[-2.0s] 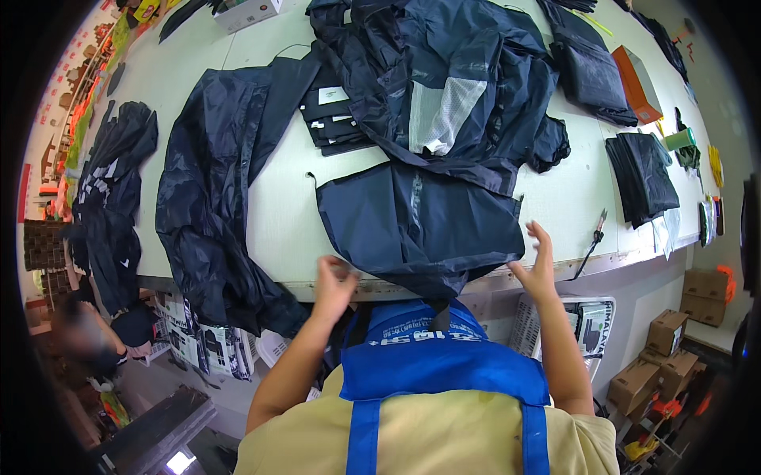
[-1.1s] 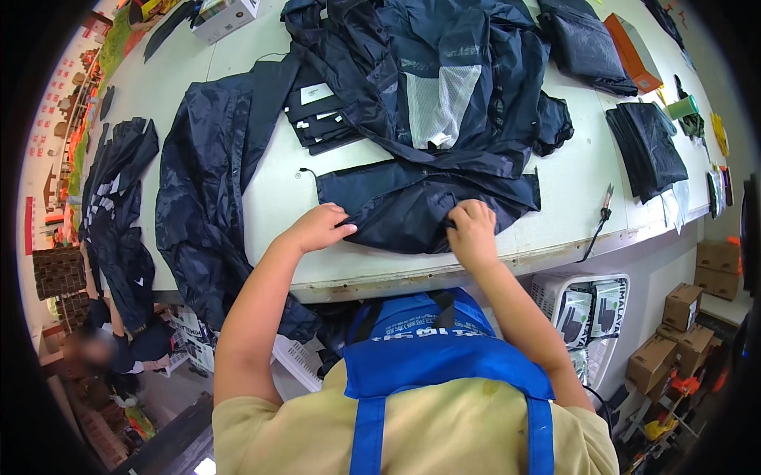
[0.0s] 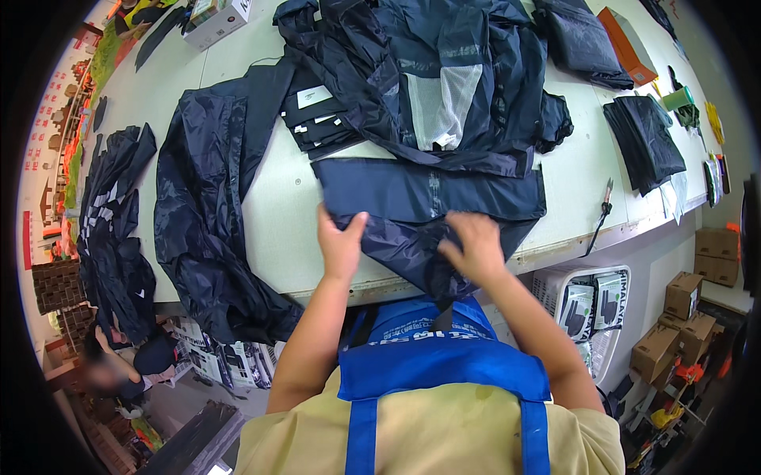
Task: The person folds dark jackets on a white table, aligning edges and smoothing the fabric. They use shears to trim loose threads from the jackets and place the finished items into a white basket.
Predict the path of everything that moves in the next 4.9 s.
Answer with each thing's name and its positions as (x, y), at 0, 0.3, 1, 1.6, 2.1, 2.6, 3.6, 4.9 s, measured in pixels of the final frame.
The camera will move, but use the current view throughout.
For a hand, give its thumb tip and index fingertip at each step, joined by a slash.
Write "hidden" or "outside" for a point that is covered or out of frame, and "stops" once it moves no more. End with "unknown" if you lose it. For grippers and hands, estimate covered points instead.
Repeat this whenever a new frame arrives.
dark navy jacket with white mesh lining: (428, 95) (432, 90) (437, 88) (436, 87) (439, 81) (436, 81) (441, 78) (438, 67)
left hand: (362, 214)/(343, 196) (459, 235)/(461, 203) (457, 226)/(461, 182) (451, 232)/(460, 198) (426, 215)/(427, 195) (443, 229)/(440, 218) (447, 207)/(443, 197) (425, 152)/(433, 140)
right hand: (444, 251)/(451, 216) (470, 140)/(472, 139) (466, 229)/(455, 201) (498, 254)/(482, 226) (464, 223)/(482, 215) (466, 239)/(464, 216) (465, 186)/(464, 169) (487, 172)/(480, 152)

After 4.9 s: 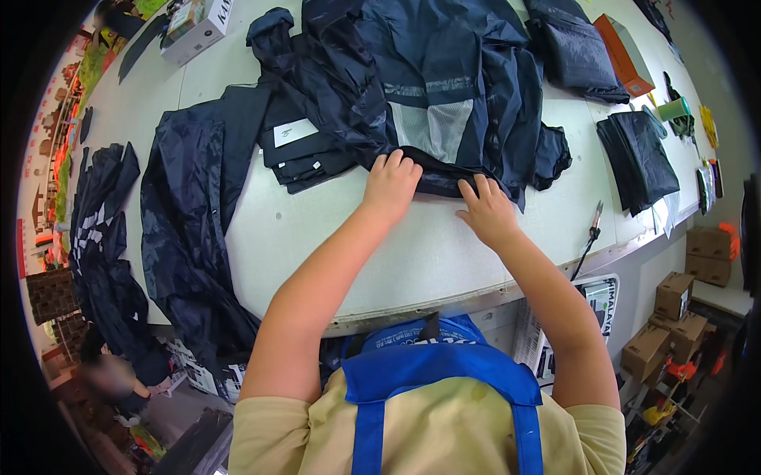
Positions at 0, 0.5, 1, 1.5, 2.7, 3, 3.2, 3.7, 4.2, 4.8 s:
dark navy jacket with white mesh lining: (422, 89) (426, 128) (428, 126) (427, 132) (468, 156) (469, 165) (467, 170) (461, 176) stops
small thread shears on a black cord: (597, 216) (597, 216) (597, 216) (597, 216) (598, 219) (550, 259) (525, 277) (517, 264) (543, 250) (513, 271)
left hand: (407, 183)/(416, 170) (404, 244)/(406, 233) (450, 263)/(455, 251) (454, 267)/(451, 261) (476, 297)/(490, 291) (475, 298)/(482, 294) (474, 300)/(484, 295) (475, 306)/(489, 300) (473, 302)/(517, 274) (467, 301)/(512, 252)
right hand: (471, 202)/(464, 183) (448, 256)/(450, 247) (477, 269)/(476, 249) (471, 276)/(473, 258) (595, 228)/(597, 222) (559, 269)/(555, 254) (537, 290)/(540, 269) (503, 280)/(506, 277) (534, 269)/(527, 265) (531, 284)/(535, 273)

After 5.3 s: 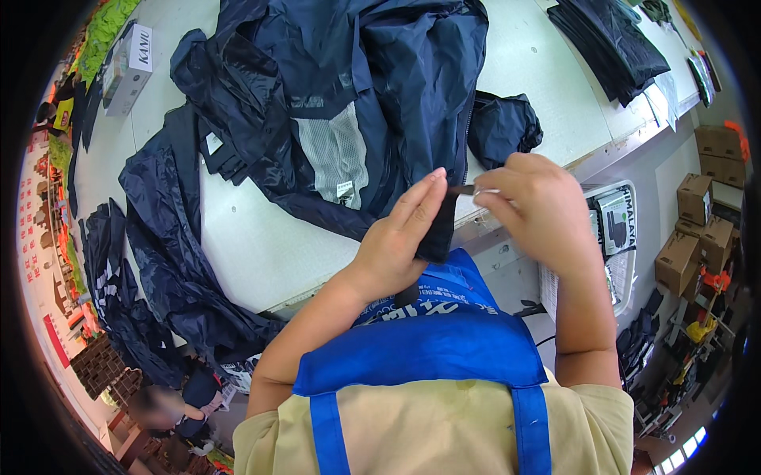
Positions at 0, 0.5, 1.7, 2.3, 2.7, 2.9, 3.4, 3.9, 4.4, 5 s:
dark navy jacket with white mesh lining: (354, 104) (339, 107) (335, 98) (312, 55) (326, 97) (311, 109) (320, 123) (313, 129) (316, 131) (306, 134)
small thread shears on a black cord: (476, 190) (428, 186) (499, 135) (542, 144) (587, 156) (573, 183) (495, 225) (456, 273) (517, 165) (501, 214)
left hand: (418, 248)/(443, 176) (366, 212)/(384, 174) (422, 238)/(445, 200) (174, 128)/(193, 97) (421, 246)/(414, 164) (435, 230)/(433, 173) (369, 247)/(358, 245) (404, 254)/(413, 228) (373, 220)/(396, 194) (311, 199)/(337, 149)
right hand: (491, 197)/(495, 186) (431, 202)/(438, 171) (495, 128)/(461, 116) (633, 133)/(627, 136) (564, 181)/(522, 188) (539, 180)/(497, 200) (456, 239)/(451, 223) (445, 256)/(433, 225) (503, 155)/(494, 142) (494, 184)/(467, 131)

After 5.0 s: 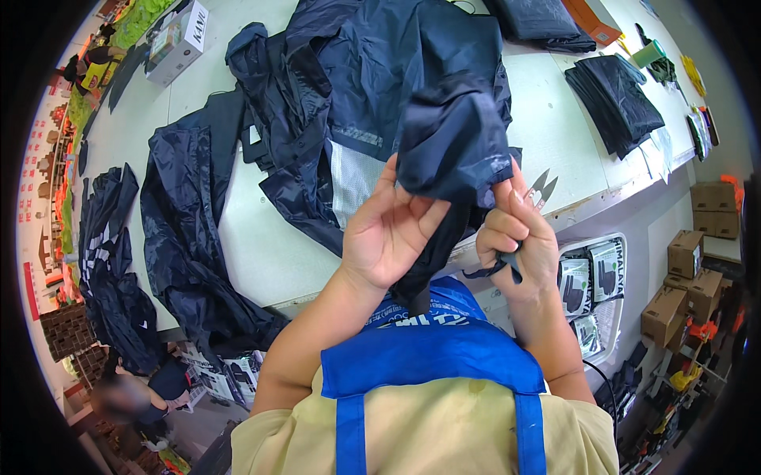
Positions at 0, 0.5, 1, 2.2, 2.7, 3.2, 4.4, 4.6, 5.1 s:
dark navy jacket with white mesh lining: (386, 131) (388, 127) (388, 126) (381, 134) (359, 131) (340, 143) stops
small thread shears on a black cord: (535, 197) (540, 219) (515, 212) (648, 105) (383, 173) (382, 188) (363, 197) (361, 201) (369, 199)
left hand: (379, 183)/(404, 150) (347, 190)/(403, 169) (450, 256)/(462, 232) (292, 190)/(261, 181) (339, 247)/(342, 236) (326, 229)/(327, 210) (330, 231)/(330, 215) stops
right hand: (522, 190)/(503, 154) (497, 222)/(492, 169) (470, 234)/(468, 207) (648, 102)/(640, 94) (355, 195)/(358, 181) (367, 196)/(371, 175) (359, 209)/(368, 199) (359, 210)/(368, 201) (365, 211)/(374, 200)

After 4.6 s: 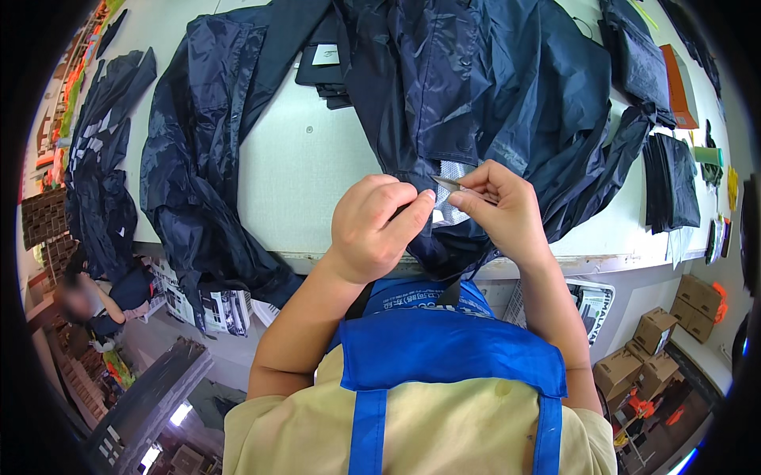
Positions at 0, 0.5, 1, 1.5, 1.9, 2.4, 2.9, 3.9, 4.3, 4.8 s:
dark navy jacket with white mesh lining: (473, 121) (472, 120) (497, 108) (505, 105) (500, 115) (483, 119) (515, 120) (537, 134) (538, 133) (547, 137)
small thread shears on a black cord: (457, 186) (466, 188) (511, 188) (501, 174) (491, 161) (499, 131) (582, 220) (545, 208) (555, 216) (561, 224)
left hand: (415, 207)/(432, 196) (412, 209)/(430, 195) (472, 211)/(467, 183) (404, 57)/(396, 44) (452, 238)/(453, 234) (455, 223)/(463, 196) (454, 188)/(455, 176) (474, 191)/(474, 184) (479, 194)/(477, 195) (498, 217)/(505, 206)
right hand: (453, 196)/(463, 188) (459, 199)/(469, 190) (496, 203)/(502, 189) (565, 216)/(569, 191) (456, 158)/(474, 140) (460, 142)/(445, 123) (529, 196)/(540, 158) (538, 224)/(565, 194) (542, 230)/(573, 205) (550, 237)/(582, 210)

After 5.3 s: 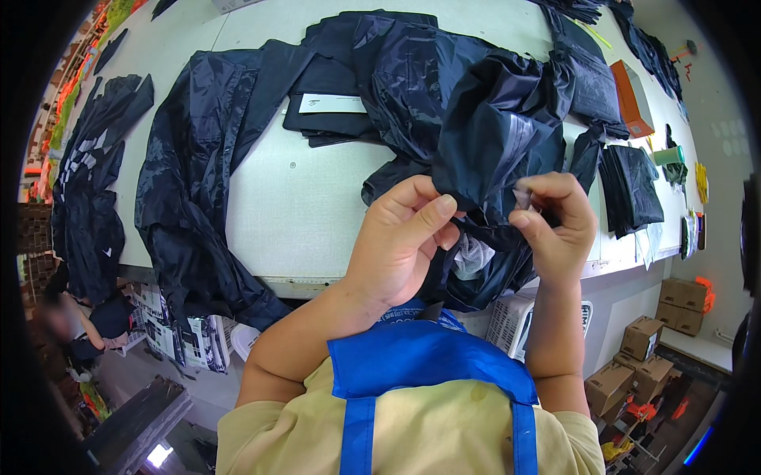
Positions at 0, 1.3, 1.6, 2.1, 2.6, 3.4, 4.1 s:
small thread shears on a black cord: (523, 199) (501, 255) (527, 234) (497, 209) (505, 222) (511, 214) (470, 146)
left hand: (446, 202)/(451, 194) (427, 180)/(437, 175) (416, 172)/(427, 167) (424, 180)/(437, 177) (467, 242)/(461, 186) (372, 228)/(399, 208) (369, 169)/(345, 140)
right hand: (492, 221)/(518, 185) (476, 214)/(483, 204) (490, 243)/(516, 208) (500, 218)/(509, 194) (489, 271)/(476, 226) (466, 208)/(479, 205) (448, 161)/(459, 162)

